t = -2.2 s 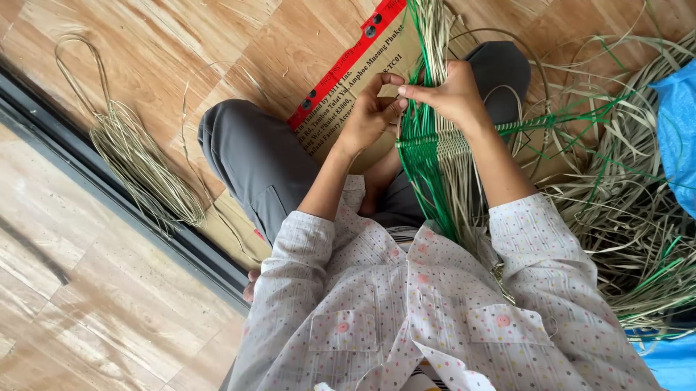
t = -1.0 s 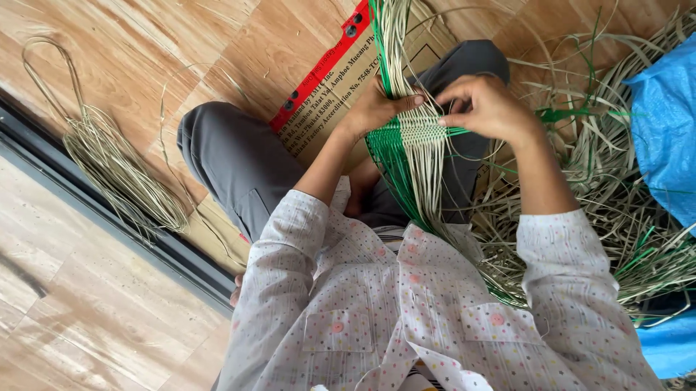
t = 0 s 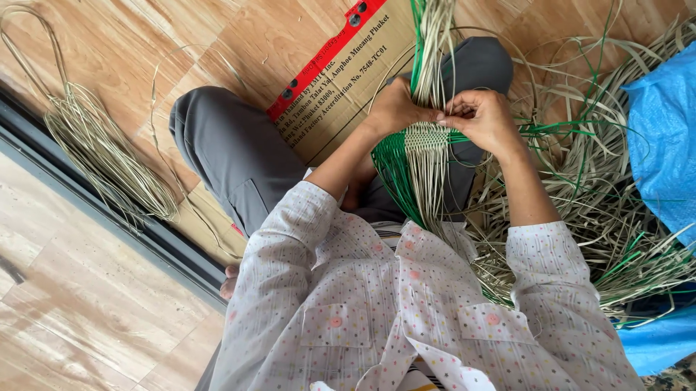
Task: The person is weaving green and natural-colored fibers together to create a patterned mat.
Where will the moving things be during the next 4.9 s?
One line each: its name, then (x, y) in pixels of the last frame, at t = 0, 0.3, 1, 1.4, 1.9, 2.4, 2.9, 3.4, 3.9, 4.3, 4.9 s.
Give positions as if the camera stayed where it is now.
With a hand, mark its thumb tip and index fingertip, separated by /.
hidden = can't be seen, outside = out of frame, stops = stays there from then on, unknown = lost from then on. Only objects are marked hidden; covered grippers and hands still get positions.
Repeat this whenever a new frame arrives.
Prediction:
left hand: (443, 114)/(430, 105) (438, 108)/(431, 108) (436, 110)/(433, 109) (442, 104)/(437, 102) (444, 110)/(437, 96) (439, 103)/(437, 100) (443, 100)/(444, 101) (432, 106)/(425, 100) (432, 106)/(425, 106) (434, 107)/(427, 105) (440, 106)/(433, 108)
right hand: (440, 123)/(443, 111) (448, 113)/(446, 109) (449, 110)/(450, 104) (441, 121)/(442, 113) (445, 113)/(446, 113) (448, 105)/(457, 105) (453, 107)/(447, 100) (444, 115)/(447, 109) (444, 121)/(442, 114) (442, 113)/(448, 110) (437, 114)/(437, 106)

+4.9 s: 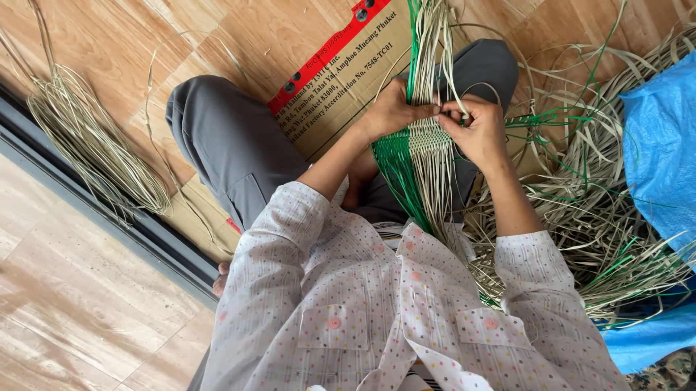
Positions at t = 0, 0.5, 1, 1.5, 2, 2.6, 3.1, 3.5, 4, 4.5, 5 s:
left hand: (444, 109)/(437, 110) (432, 111)/(430, 103) (438, 109)/(426, 108) (430, 110)/(411, 109) (432, 115)/(411, 114) (428, 109)/(409, 110) (419, 131)/(416, 121) (421, 127)/(415, 119) (430, 122)/(426, 116) (427, 120)/(422, 122) (427, 124)/(422, 123)
right hand: (439, 116)/(440, 108) (443, 123)/(443, 112) (446, 116)/(447, 110) (434, 129)/(456, 134) (434, 126)/(439, 123) (430, 125)/(437, 125) (427, 123)/(430, 127) (432, 120)/(435, 122) (443, 103)/(448, 108) stops

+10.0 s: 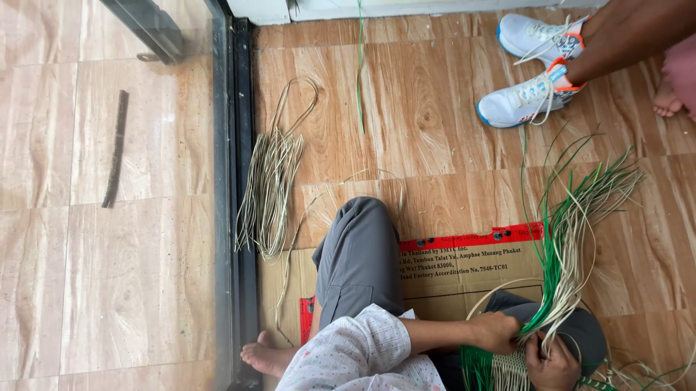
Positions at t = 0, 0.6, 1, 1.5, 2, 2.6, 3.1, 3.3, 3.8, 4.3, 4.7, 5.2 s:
left hand: (513, 347)/(509, 342) (508, 372)/(494, 358) (512, 370)/(498, 359) (514, 370)/(504, 357) stops
right hand: (534, 333)/(536, 332) (520, 345)/(523, 344) (520, 345)/(523, 343) (523, 346)/(527, 342) stops

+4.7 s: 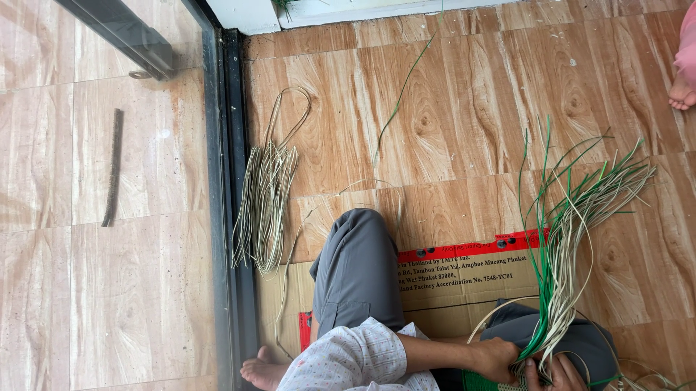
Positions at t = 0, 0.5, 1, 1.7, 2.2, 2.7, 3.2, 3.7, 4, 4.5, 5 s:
green and natural fiber partly woven mat: (500, 384) (500, 385) (501, 383) (521, 299) (513, 183) (531, 271) (467, 283) (462, 277) (463, 277) (455, 221) (434, 42)
left hand: (519, 386)/(509, 370) (520, 387)/(505, 372) (521, 384)/(511, 369) (524, 285)/(519, 266) (521, 166)/(512, 164) (553, 274)/(549, 244) (472, 270)/(466, 252) (469, 265)/(447, 232) (468, 265)/(447, 232) (461, 211)/(440, 177) (429, 25)/(384, 24)
right hand: (527, 358)/(532, 351) (527, 358)/(533, 349) (528, 357)/(533, 349) (509, 352)/(528, 333) (557, 373)/(592, 371) (616, 361)/(620, 324) outside/(440, 355) (452, 375)/(437, 346) (452, 380)/(437, 349) (479, 351)/(475, 328) (637, 249)/outside

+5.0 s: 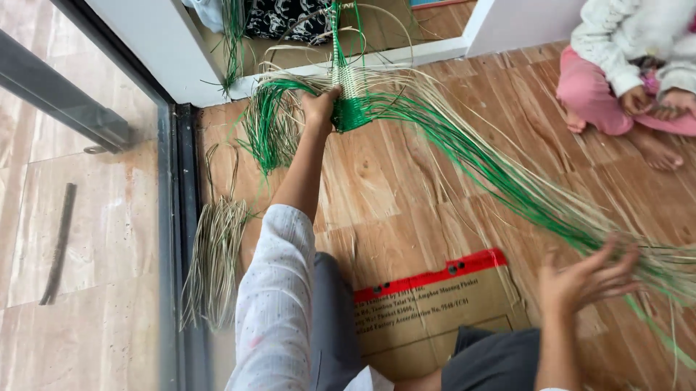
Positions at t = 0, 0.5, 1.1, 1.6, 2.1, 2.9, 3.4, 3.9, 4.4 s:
green and natural fiber partly woven mat: (350, 98) (348, 113) (356, 124) stops
left hand: (341, 85)/(308, 88) (338, 109)/(331, 109) (355, 107)/(340, 111) (342, 30)/(343, 40) (355, 60)/(365, 71) (331, 93)/(333, 92) (319, 92)/(326, 94) (346, 94)/(354, 99) (358, 95)/(365, 98)
right hand: (551, 252)/(615, 240) (481, 245)/(495, 229) (473, 249)/(481, 238) (508, 281)/(509, 273) (523, 336)/(520, 330) (526, 356)/(524, 352) (520, 348)/(518, 344) (513, 349)/(512, 345) (510, 349)/(509, 343)

